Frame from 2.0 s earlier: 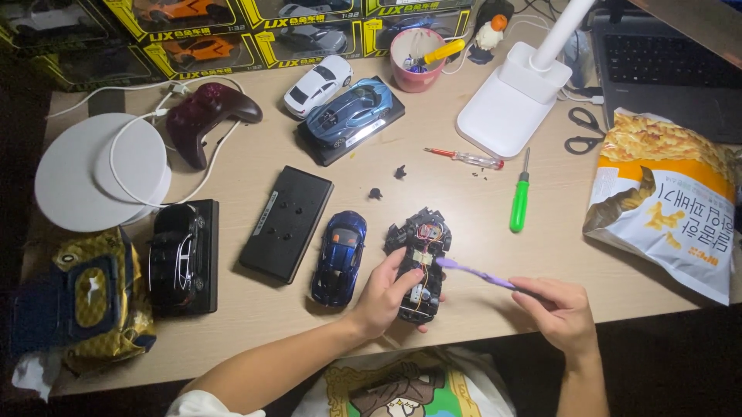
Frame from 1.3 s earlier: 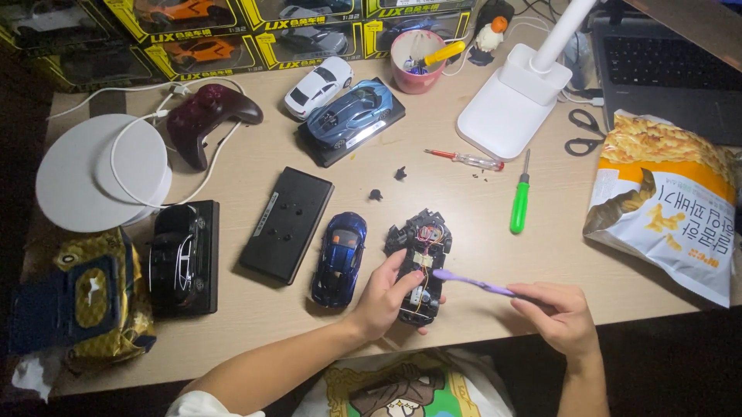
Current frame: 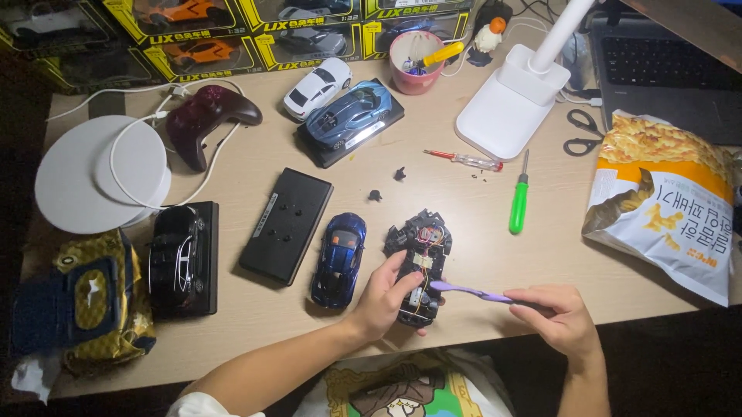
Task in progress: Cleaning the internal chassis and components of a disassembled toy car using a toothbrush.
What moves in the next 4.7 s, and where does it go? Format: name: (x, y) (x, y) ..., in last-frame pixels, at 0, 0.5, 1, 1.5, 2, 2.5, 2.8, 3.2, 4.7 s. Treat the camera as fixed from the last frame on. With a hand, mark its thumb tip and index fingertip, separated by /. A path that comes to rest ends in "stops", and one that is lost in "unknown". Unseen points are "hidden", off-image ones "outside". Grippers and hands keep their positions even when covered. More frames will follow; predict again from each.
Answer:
black toy car chassis with wires: (423, 273) (423, 271) (424, 273) (424, 273) (434, 266) (426, 255) (424, 250) stops
purple and black toothbrush: (486, 295) (486, 293) (486, 286) (489, 282) (497, 272) (499, 268) (500, 266) (538, 267) (514, 248)
left hand: (424, 273)/(430, 262) (423, 269)/(429, 259) (425, 272)/(429, 264) (425, 272)/(430, 263) (413, 267)/(442, 252) (404, 249)/(440, 248) (407, 252)/(430, 238) (422, 278)/(431, 238) (421, 273)/(430, 236)
right hand: (511, 309)/(507, 298) (511, 307)/(508, 294) (512, 304)/(509, 289) (513, 299)/(510, 284) (527, 292)/(518, 280) (536, 288)/(522, 277) (535, 287)/(522, 276) (525, 295)/(532, 295) (453, 290)/(482, 302)

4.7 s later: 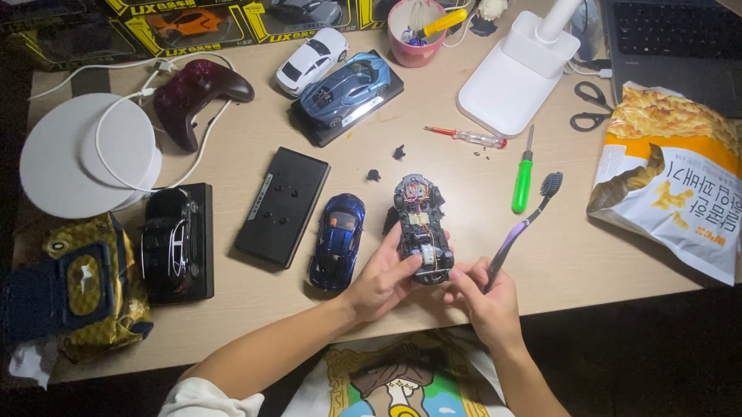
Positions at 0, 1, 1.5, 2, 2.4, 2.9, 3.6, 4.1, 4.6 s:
purple and black toothbrush: (517, 229) (515, 226) (509, 222) (503, 226) (504, 224) (509, 226) (516, 223) (518, 223) (531, 224)
left hand: (421, 257)/(430, 218) (422, 257)/(429, 217) (436, 283)/(431, 224) (437, 284)/(428, 237) (434, 282)/(427, 240) (428, 282)/(424, 236) (414, 245)/(427, 248) (414, 244)/(427, 253) (408, 237)/(421, 245)
right hand: (454, 273)/(484, 284) (455, 272)/(483, 283) (452, 275)/(479, 284) (443, 279)/(472, 290) (441, 281)/(471, 290) (439, 282)/(474, 288) (446, 277)/(481, 279) (448, 278)/(480, 282) (515, 259)/(495, 281)

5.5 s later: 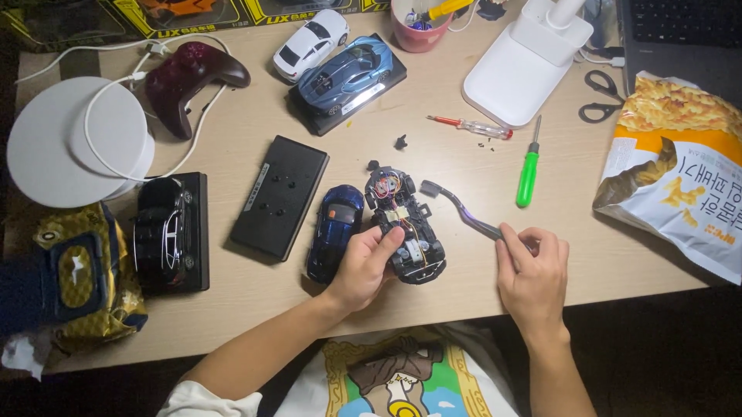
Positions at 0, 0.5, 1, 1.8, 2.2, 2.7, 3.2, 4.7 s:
black toy car chassis with wires: (403, 225) (403, 236) (400, 240) (404, 237) (402, 239) (403, 239) (406, 239) (406, 251)
left hand: (403, 228)/(413, 240) (405, 250)/(397, 273) (403, 254)/(396, 277) (430, 278)/(422, 254) (444, 286)/(420, 256) (439, 281)/(430, 259) (442, 285)/(429, 249) (432, 302)/(430, 285)
right hand: (501, 240)/(503, 226) (445, 281)/(440, 305) (443, 282)/(429, 282) (450, 277)/(445, 248) (446, 275)/(446, 244) (446, 282)/(444, 251) (446, 283)/(442, 240) (441, 307)/(431, 258)

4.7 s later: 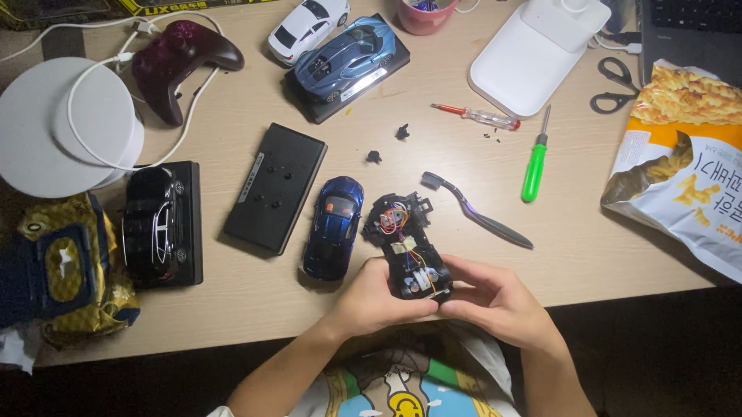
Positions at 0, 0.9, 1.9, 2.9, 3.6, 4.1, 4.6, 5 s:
black toy car chassis with wires: (409, 250) (401, 222) (389, 235) (390, 239) (391, 241) (393, 242) (397, 240) (404, 228)
purple and black toothbrush: (471, 212) (492, 233) (466, 257) (471, 259) (468, 259) (474, 248) (502, 234) (514, 216)
left hand: (436, 305)/(434, 286) (387, 196)/(415, 212) (373, 209)/(415, 232) (374, 209)/(414, 241) (377, 210)/(419, 239) (377, 212)/(417, 245) (374, 212)/(422, 225) (394, 254)/(425, 229)
right hand: (445, 310)/(435, 258) (511, 261)/(512, 243) (500, 279)/(496, 267) (505, 276)/(500, 266) (503, 278)/(499, 267) (509, 269)/(503, 258) (527, 263)/(528, 247) (543, 254)/(536, 236)

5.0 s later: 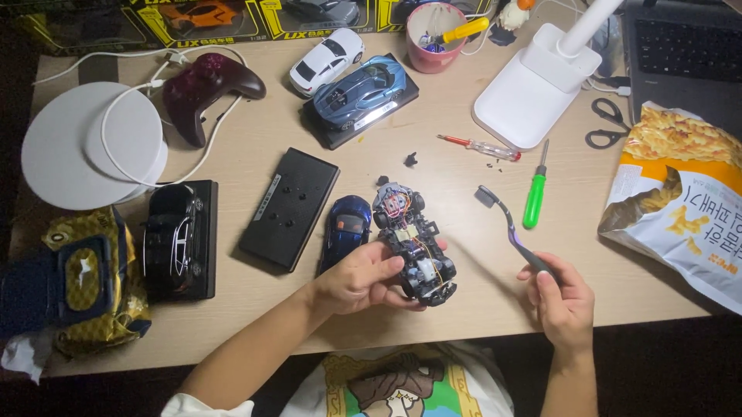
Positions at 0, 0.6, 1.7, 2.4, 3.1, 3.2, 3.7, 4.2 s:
purple and black toothbrush: (514, 237) (551, 280) (534, 265) (537, 263) (528, 253) stops
left hand: (404, 266)/(431, 246) (403, 256)/(428, 229) (410, 257)/(433, 234) (409, 260)/(432, 237) (415, 260)/(434, 240) (415, 264)/(432, 240) (420, 282)/(428, 243) (427, 304)/(427, 238)
right hand: (542, 273)/(535, 256) (469, 284)/(481, 296) (448, 283)/(477, 292) (448, 284)/(478, 292) (443, 286)/(475, 296) stops

